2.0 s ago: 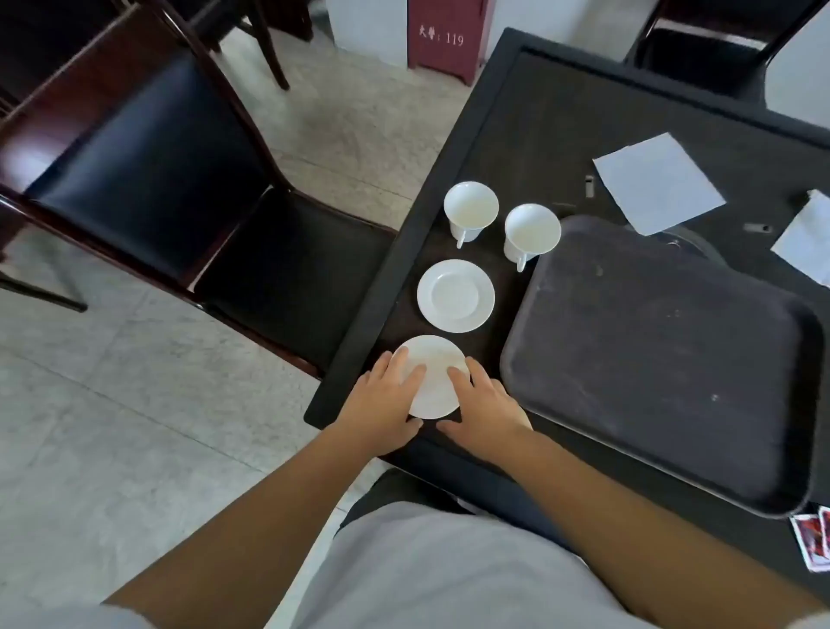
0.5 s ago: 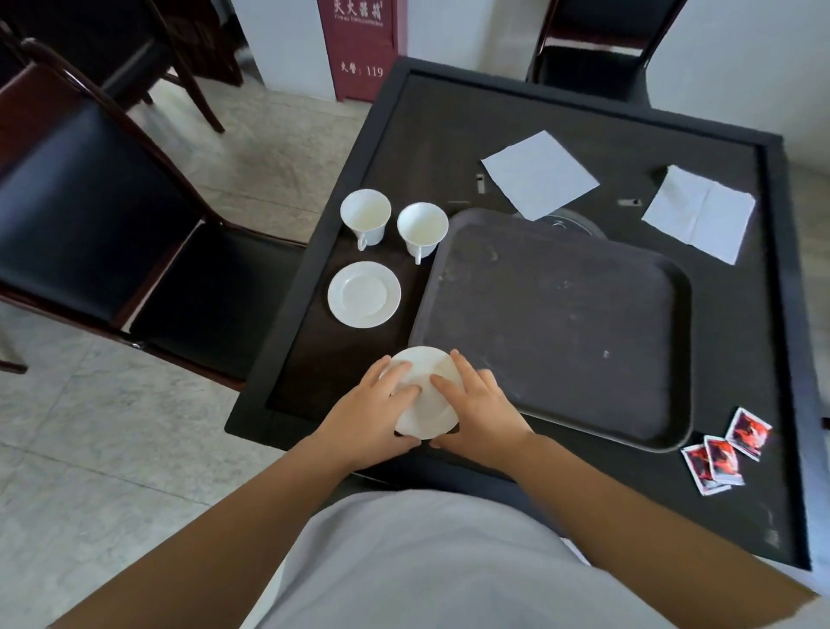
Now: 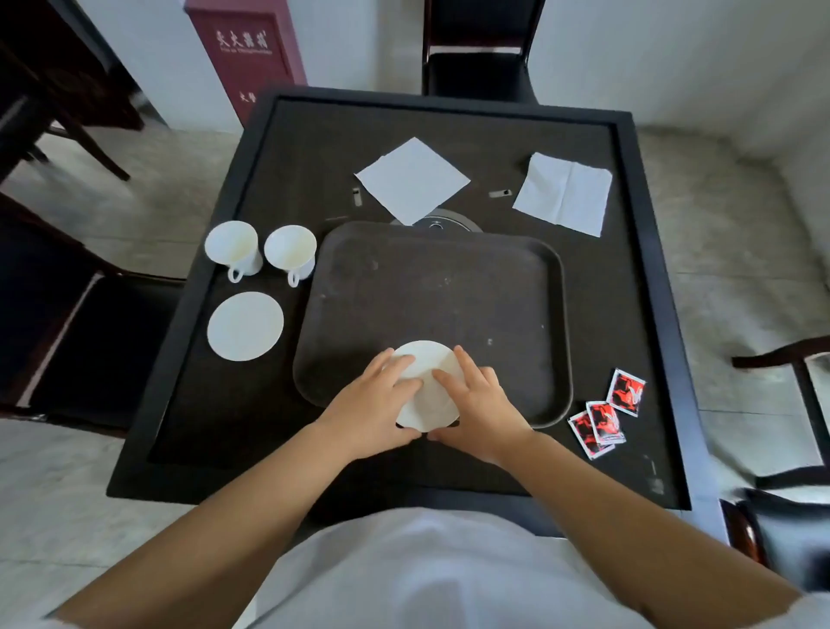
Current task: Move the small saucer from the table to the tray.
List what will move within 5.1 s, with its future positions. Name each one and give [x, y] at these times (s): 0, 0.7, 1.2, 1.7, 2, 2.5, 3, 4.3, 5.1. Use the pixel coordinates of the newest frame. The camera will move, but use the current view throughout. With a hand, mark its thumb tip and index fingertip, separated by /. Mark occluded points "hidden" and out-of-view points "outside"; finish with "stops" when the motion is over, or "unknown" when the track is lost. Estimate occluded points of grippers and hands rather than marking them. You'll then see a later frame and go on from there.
small white saucer: [425, 385] [490, 307] [486, 286] stops
left hand: [419, 428]/[418, 380] [480, 337]/[479, 305] [478, 314]/[476, 288] [478, 311]/[477, 287] [477, 312]/[483, 285] [470, 337]/[462, 291] [412, 384]/[401, 329] [229, 363]/[223, 324] [237, 361]/[238, 313]
right hand: [429, 431]/[434, 368] [490, 343]/[496, 298] [488, 319]/[495, 285] [490, 317]/[498, 285] [498, 319]/[507, 292] [489, 342]/[506, 300] [446, 397]/[455, 349] [238, 360]/[251, 318] [255, 363]/[257, 304]

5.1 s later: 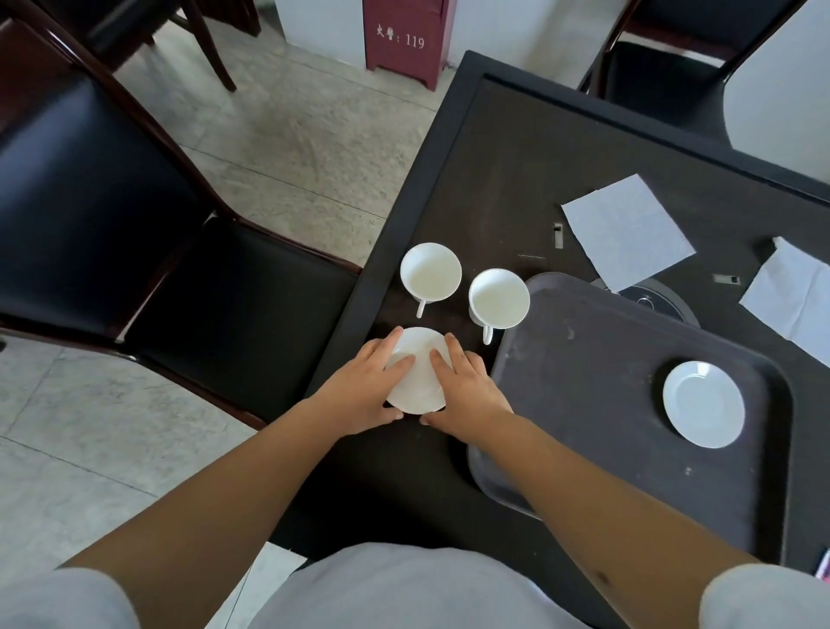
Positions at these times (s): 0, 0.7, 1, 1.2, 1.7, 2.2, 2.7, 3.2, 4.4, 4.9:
small white saucer: [419, 370] [437, 409] [482, 438] [521, 458] [615, 495] [630, 435] [600, 367] [588, 355] [596, 356] [596, 356]
left hand: [402, 410]/[412, 353] [427, 452]/[431, 389] [468, 487]/[477, 423] [507, 507]/[515, 437] [597, 542]/[616, 473] [614, 480]/[629, 413] [585, 402]/[595, 347] [574, 391]/[579, 337] [583, 406]/[571, 345] [511, 409]/[501, 356]
right hand: [421, 418]/[432, 346] [441, 458]/[448, 380] [482, 487]/[495, 409] [513, 507]/[537, 426] [599, 549]/[636, 464] [621, 485]/[647, 410] [595, 409]/[614, 351] [585, 395]/[605, 342] [588, 417]/[593, 367] [537, 424]/[543, 392]

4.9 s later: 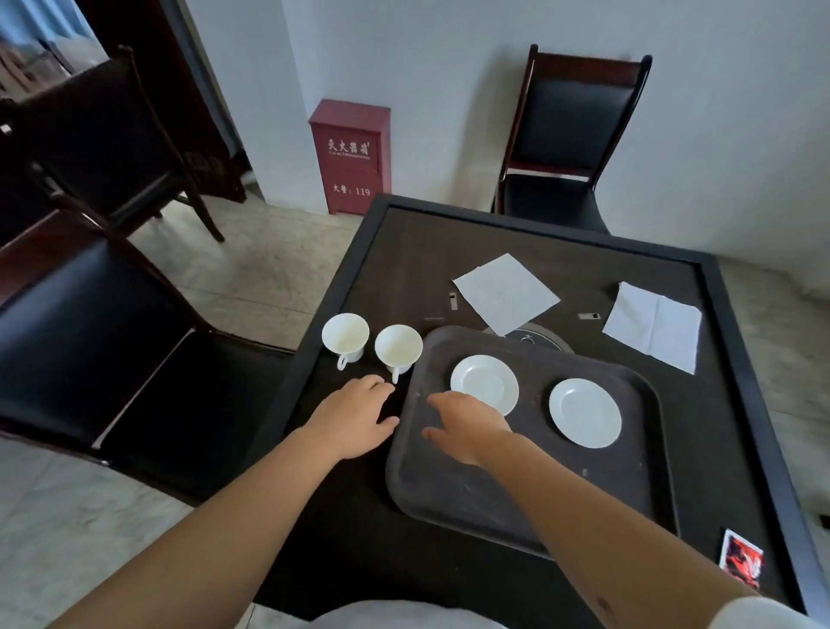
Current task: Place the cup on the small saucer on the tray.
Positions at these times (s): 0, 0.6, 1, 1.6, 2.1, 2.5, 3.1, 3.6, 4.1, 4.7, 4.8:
white cup with handle: [398, 349] [398, 349] [397, 347] [402, 350] [430, 386] [511, 433] [599, 440] [603, 408] stops
left hand: [398, 415]/[391, 379] [382, 363]/[385, 328] [391, 367]/[395, 328] [393, 366]/[397, 329] [425, 409]/[433, 363] [508, 458]/[518, 409] [595, 462]/[600, 409] [597, 424]/[600, 381] [597, 423]/[597, 372] [593, 425]/[595, 372] [589, 425]/[593, 369]
right hand: [423, 428]/[432, 406] [401, 372]/[408, 348] [397, 369]/[408, 330] [396, 371]/[406, 329] [424, 415]/[441, 357] [499, 462]/[516, 402] [593, 470]/[614, 406] [602, 429]/[611, 389] [602, 425]/[612, 376] [598, 428]/[611, 376] [596, 435]/[617, 373]

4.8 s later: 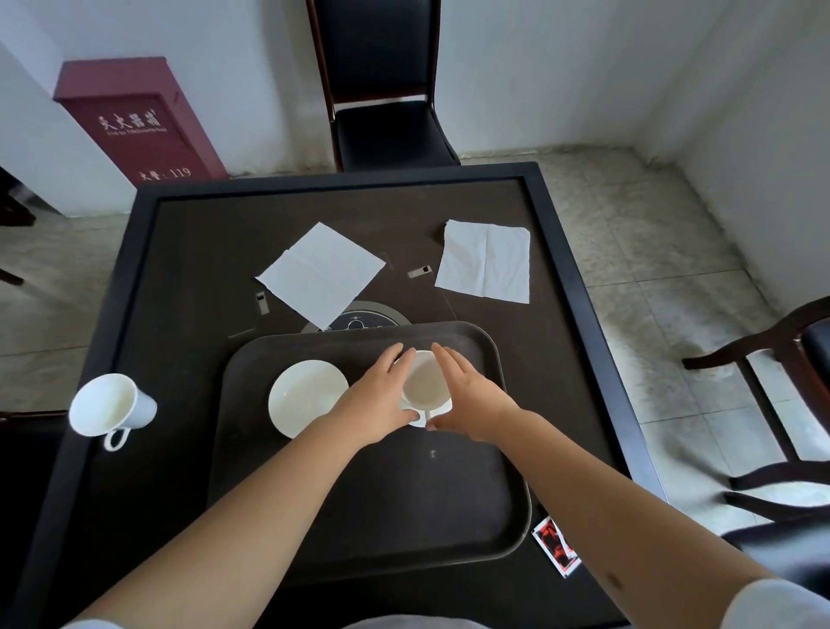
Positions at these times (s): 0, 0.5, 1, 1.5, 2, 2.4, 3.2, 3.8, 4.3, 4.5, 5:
white cup with handle: [110, 407] [110, 407] [110, 407] [110, 407] [110, 407] [110, 407] [108, 401] [103, 432] [189, 455] [236, 448] [292, 413]
left hand: [418, 411]/[411, 346] [393, 458]/[371, 389] [366, 540]/[336, 457] [262, 583]/[224, 508] [91, 538]/[65, 477] [57, 457]/[47, 408] [97, 434]/[93, 368] [101, 469]/[81, 388] [191, 496]/[168, 403] [239, 489]/[220, 397] [295, 449]/[281, 373]
right hand: [423, 422]/[436, 343] [409, 468]/[428, 383] [391, 554]/[399, 448] [308, 589]/[294, 487] [139, 556]/[146, 469] [94, 462]/[122, 409] [94, 436]/[120, 370] [80, 478]/[106, 398] [180, 503]/[198, 422] [225, 494]/[246, 401] [288, 452]/[309, 370]

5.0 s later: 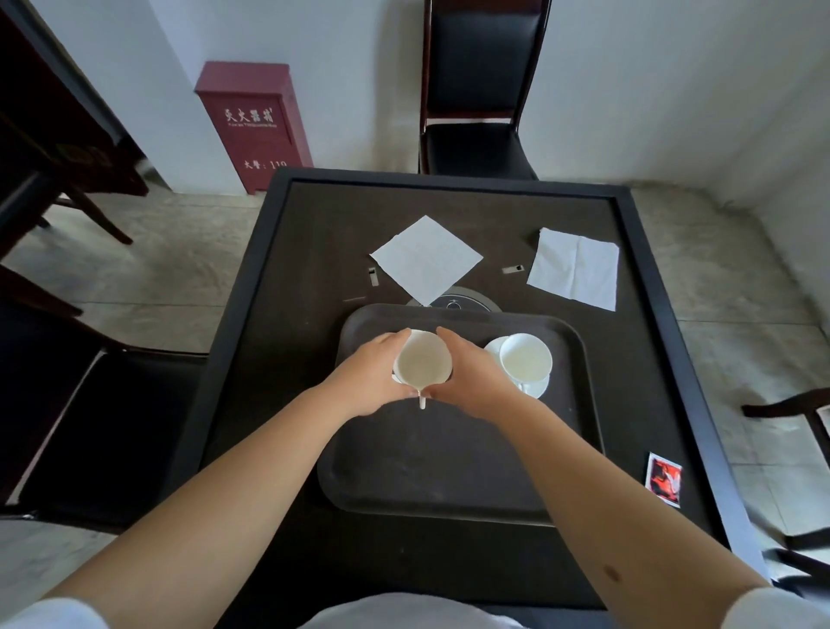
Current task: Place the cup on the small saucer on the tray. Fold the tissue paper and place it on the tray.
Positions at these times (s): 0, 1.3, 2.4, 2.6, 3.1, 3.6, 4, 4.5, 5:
left hand: [424, 390]/[415, 327] [409, 372]/[401, 319] [413, 390]/[397, 342] [422, 376]/[411, 329] [438, 288]/[438, 256] [430, 271]/[436, 246] [418, 270]/[416, 246] [413, 246]/[411, 226] [407, 235]/[409, 237]
right hand: [419, 391]/[437, 329] [413, 374]/[430, 323] [431, 409]/[452, 355] [438, 401]/[457, 349] [446, 310]/[456, 277] [432, 268]/[452, 252] [435, 276]/[446, 250] [444, 249]/[453, 222] [454, 246]/[450, 236]

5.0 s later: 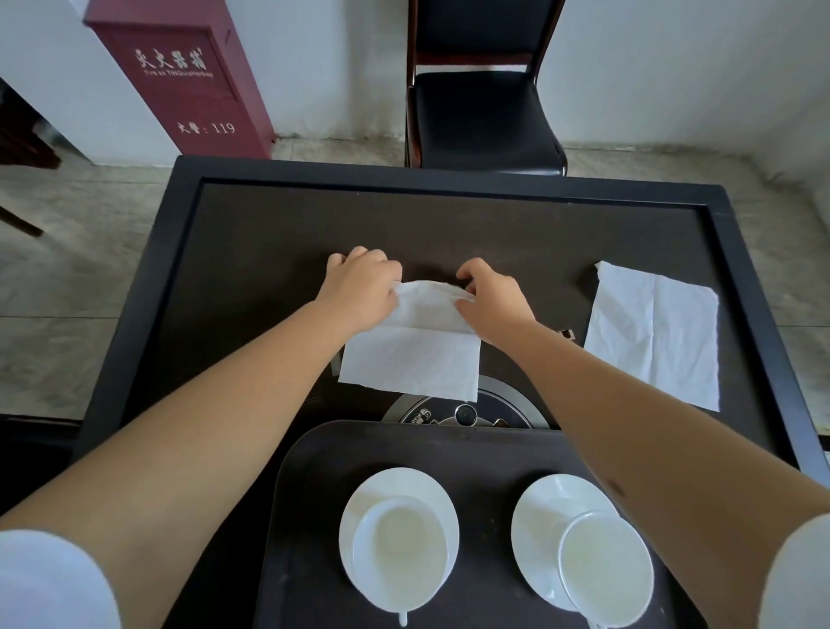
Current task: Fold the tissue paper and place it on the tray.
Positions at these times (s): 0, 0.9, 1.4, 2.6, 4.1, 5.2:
smooth white tissue paper: [415, 340] [418, 363] [413, 372] outside outside outside
left hand: [389, 283]/[391, 287] [383, 352]/[383, 316] [371, 352]/[370, 353] outside outside outside/[680, 619]
right hand: [463, 298]/[457, 281] [452, 363]/[467, 338] [451, 356]/[453, 345] outside outside outside/[738, 622]

